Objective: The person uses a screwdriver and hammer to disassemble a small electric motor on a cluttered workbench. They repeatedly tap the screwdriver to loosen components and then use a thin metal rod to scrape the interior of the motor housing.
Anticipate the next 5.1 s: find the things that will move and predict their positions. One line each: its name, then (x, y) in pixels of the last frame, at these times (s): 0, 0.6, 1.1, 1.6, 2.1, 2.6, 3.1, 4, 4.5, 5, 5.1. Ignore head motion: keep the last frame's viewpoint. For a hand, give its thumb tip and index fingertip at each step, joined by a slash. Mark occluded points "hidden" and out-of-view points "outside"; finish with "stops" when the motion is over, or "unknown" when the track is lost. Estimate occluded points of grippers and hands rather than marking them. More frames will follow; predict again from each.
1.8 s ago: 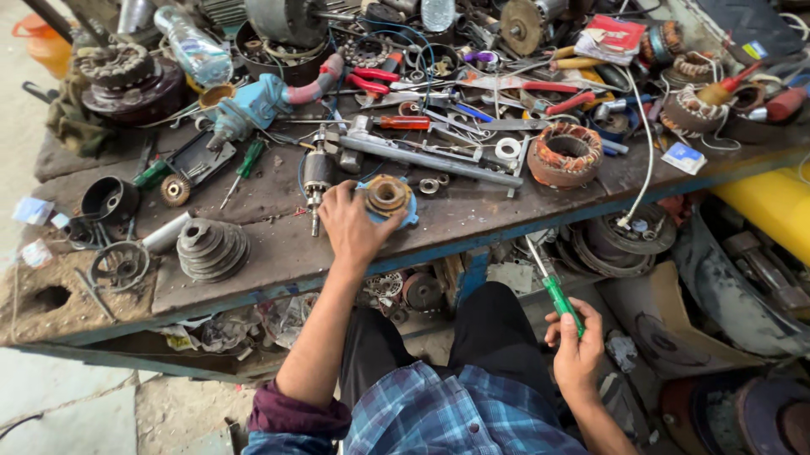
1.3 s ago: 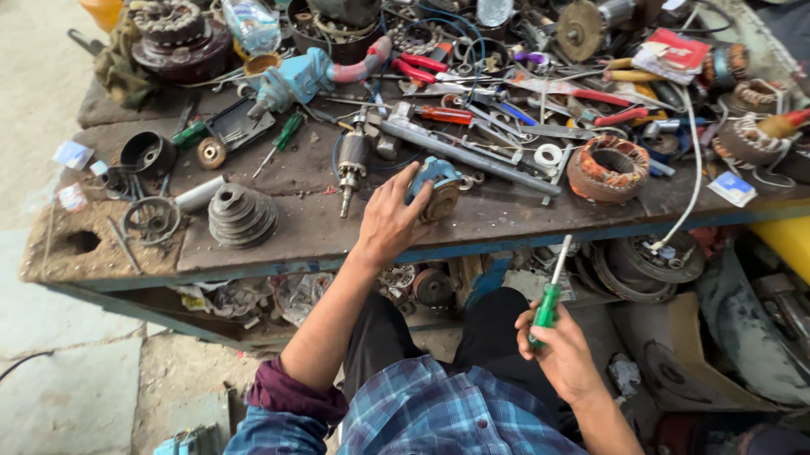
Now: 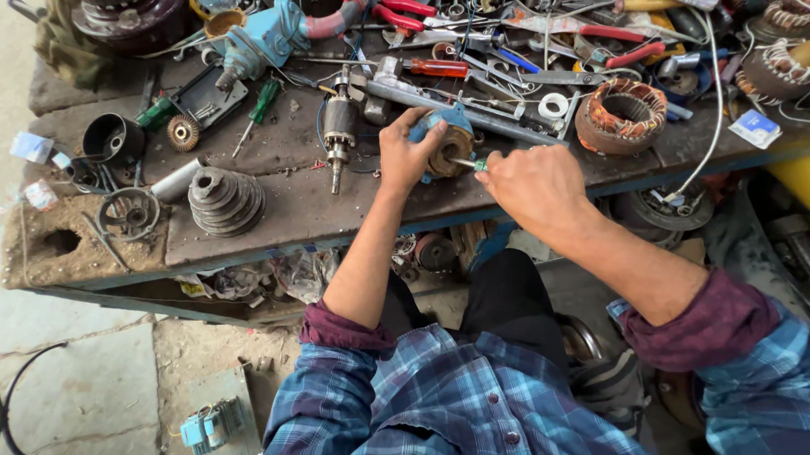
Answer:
blue motor housing with rusty hub: (444, 143) (444, 139) (440, 142) (442, 141) (438, 143) (435, 142) (432, 143) (429, 140) (428, 148) (437, 156) (438, 156)
large green-handled screwdriver: (477, 164) (490, 155) (484, 166) (487, 157) (480, 167) (477, 157) (474, 162) (469, 137) (459, 167) (472, 173) (473, 173)
left hand: (443, 122)/(431, 109) (438, 122)/(424, 107) (433, 123)/(423, 109) (433, 122)/(420, 106) (427, 123)/(415, 108) (424, 122)/(414, 109) (421, 122)/(412, 111) (414, 118)/(407, 111) (411, 123)/(403, 116) (428, 142)/(420, 124) (428, 144)/(420, 126)
right hand: (476, 182)/(507, 177) (493, 172)/(506, 154) (481, 180)/(503, 172) (491, 171)/(502, 150) (478, 179)/(500, 167) (480, 173)/(503, 160) (476, 174)/(501, 166) (477, 151)/(488, 130) (455, 180)/(485, 178) (478, 187)/(502, 175) (479, 189)/(503, 177)

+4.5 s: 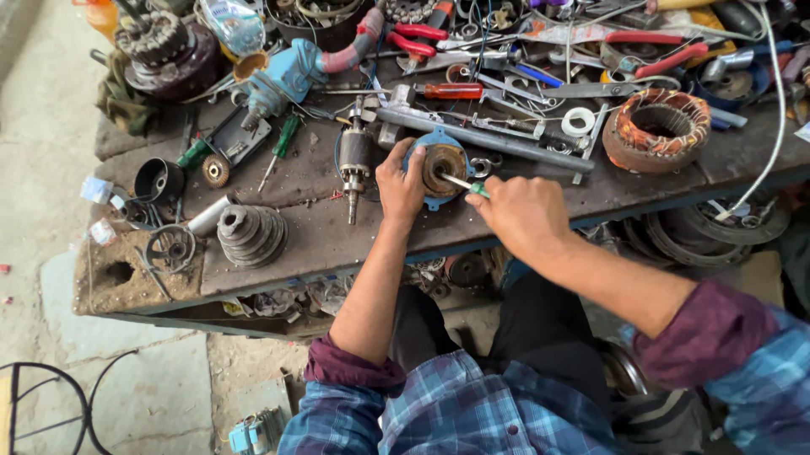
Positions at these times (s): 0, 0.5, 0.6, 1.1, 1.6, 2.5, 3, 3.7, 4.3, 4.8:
blue motor housing with rusty hub: (440, 169) (449, 178) (451, 177) (446, 176) (441, 177) (411, 206) (422, 209) (431, 213) stops
large green-handled screwdriver: (473, 187) (486, 193) (488, 193) (473, 208) (476, 205) (537, 232) (617, 273) (493, 174) stops
left hand: (421, 146)/(414, 138) (439, 165)/(431, 146) (440, 167)/(431, 147) (435, 163)/(423, 143) (433, 164)/(414, 157) (423, 213)/(377, 186) (446, 219)/(391, 182) (449, 234)/(409, 195) (456, 241)/(411, 194) (453, 237)/(403, 187)
right hand: (467, 204)/(499, 200) (490, 211)/(516, 197) (491, 213)/(517, 199) (472, 225)/(500, 221) (477, 221)/(501, 225) (535, 249)/(554, 230) (616, 289)/(638, 275) (487, 210)/(506, 159) (470, 191)/(486, 173) (472, 185)/(483, 185)

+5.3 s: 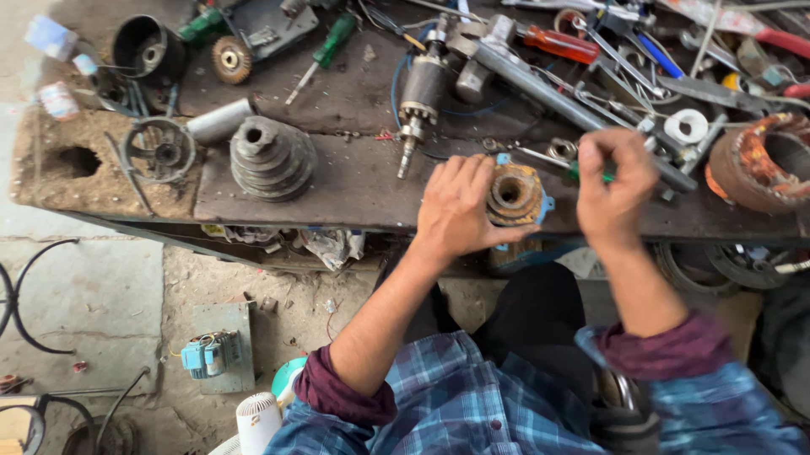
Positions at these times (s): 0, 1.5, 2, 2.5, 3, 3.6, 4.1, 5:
blue motor housing with rusty hub: (513, 197) hidden hidden hidden hidden (540, 196) (540, 196) (532, 205)
long thin screwdriver with black handle and yellow band: (411, 39) (397, 33) (391, 34) (385, 42) (374, 37) outside (594, 25) (672, 237)
small green-handled screwdriver: (323, 56) (323, 56) (323, 56) (341, 81) (350, 129) stops
left hand: (532, 229)/(491, 160) (542, 246)/(525, 178) (550, 240)/(533, 176) (550, 239)/(531, 166) (543, 237)/(520, 162) (557, 230)/(517, 162) (555, 226)/(518, 167) (533, 239)/(518, 169)
right hand: (582, 140)/(585, 146) (401, 61)/(413, 34) (390, 50)/(411, 26) (386, 59)/(399, 44) (385, 53)/(396, 36) outside (623, 90)/(624, 55) (739, 255)/(724, 235)

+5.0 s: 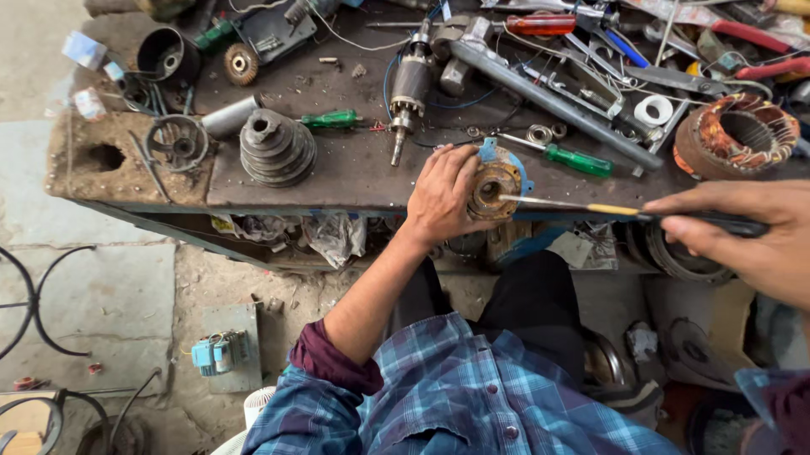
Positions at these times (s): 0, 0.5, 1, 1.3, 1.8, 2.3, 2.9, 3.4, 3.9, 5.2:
blue motor housing with rusty hub: (494, 187) (497, 184) (491, 176) (489, 172) (486, 171) (493, 177) (493, 173) (493, 177) (501, 193) (501, 193)
long thin screwdriver with black handle and yellow band: (620, 210) (564, 197) (514, 178) (547, 177) (554, 174) (558, 171) (572, 170) (548, 142) (536, 117) (514, 96)
hammer with steel pipe handle: (548, 102) (548, 102) (548, 102) (548, 102) (548, 102) (548, 102) (548, 102) (548, 102) (548, 102) (750, 163)
left hand: (498, 221)/(478, 153) (498, 224)/(478, 152) (507, 208)/(470, 146) (507, 199)/(465, 142) (505, 198)/(467, 144) (499, 206)/(474, 143) (500, 208)/(477, 141) (503, 207)/(483, 136) (561, 129)/(564, 112) (544, 88)/(523, 119)
right hand: (677, 221)/(664, 205) (590, 223)/(586, 197) (526, 192)/(537, 172) (561, 195)/(560, 173) (580, 179)/(581, 163) (581, 165)/(580, 156) (599, 168)/(598, 159) (569, 135)/(575, 118) (528, 64)/(553, 74) (724, 239)/(712, 242)

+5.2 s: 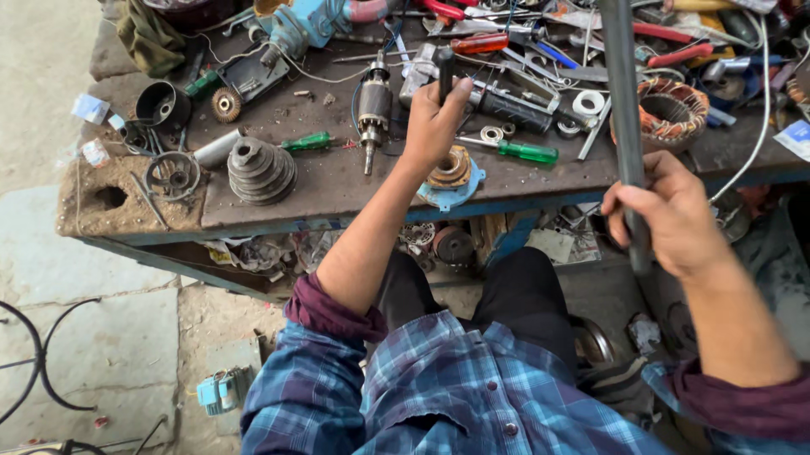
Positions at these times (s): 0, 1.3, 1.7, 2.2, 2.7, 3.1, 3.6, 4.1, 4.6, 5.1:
blue motor housing with rusty hub: (451, 174) (451, 174) (451, 174) (451, 174) (451, 174) (451, 174) (451, 174) (455, 170) (444, 155) (443, 153)
long thin screwdriver with black handle and yellow band: (445, 91) (451, 84) (452, 81) (451, 78) (459, 84) (450, 62) (433, 84) (439, 101) (440, 93) (439, 85)
hammer with steel pipe handle: (624, 107) (592, 76) (616, 54) (704, 19) (590, 48) (576, 48) (563, 99) (562, 111) stops
left hand: (467, 81)/(457, 109) (468, 76)/(461, 102) (467, 74)/(459, 101) (472, 69)/(461, 97) (475, 72)/(465, 98) (465, 53)/(461, 80) (449, 64)/(449, 93) (467, 135)/(438, 112) (470, 174)/(423, 134) (469, 172)/(423, 132)
right hand: (628, 177)/(622, 183) (631, 146)/(642, 115) (638, 127)/(645, 102) (683, 94)/(693, 66) (663, 81)/(667, 89) (632, 101)/(636, 85) (544, 101)/(560, 83) (413, 26)/(417, 47) outside/(448, 32) outside/(448, 20)

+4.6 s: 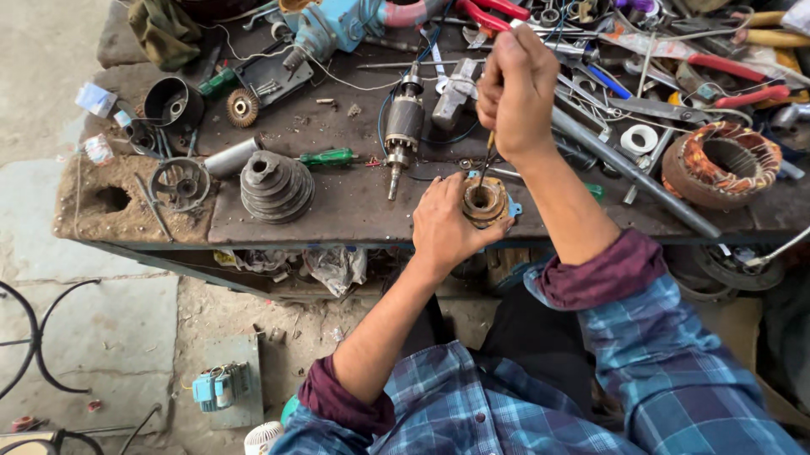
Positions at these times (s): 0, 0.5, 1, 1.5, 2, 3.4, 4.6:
long thin screwdriver with black handle and yellow band: (491, 142) (490, 130) (510, 173) (485, 141) (527, 189) (509, 154) (492, 172)
right hand: (510, 41)/(508, 75) (509, 24)/(509, 60) (553, 127)/(542, 156) (494, 32)/(490, 63) (622, 170)/(585, 174) (585, 75)/(535, 107) (526, 118)/(518, 141)

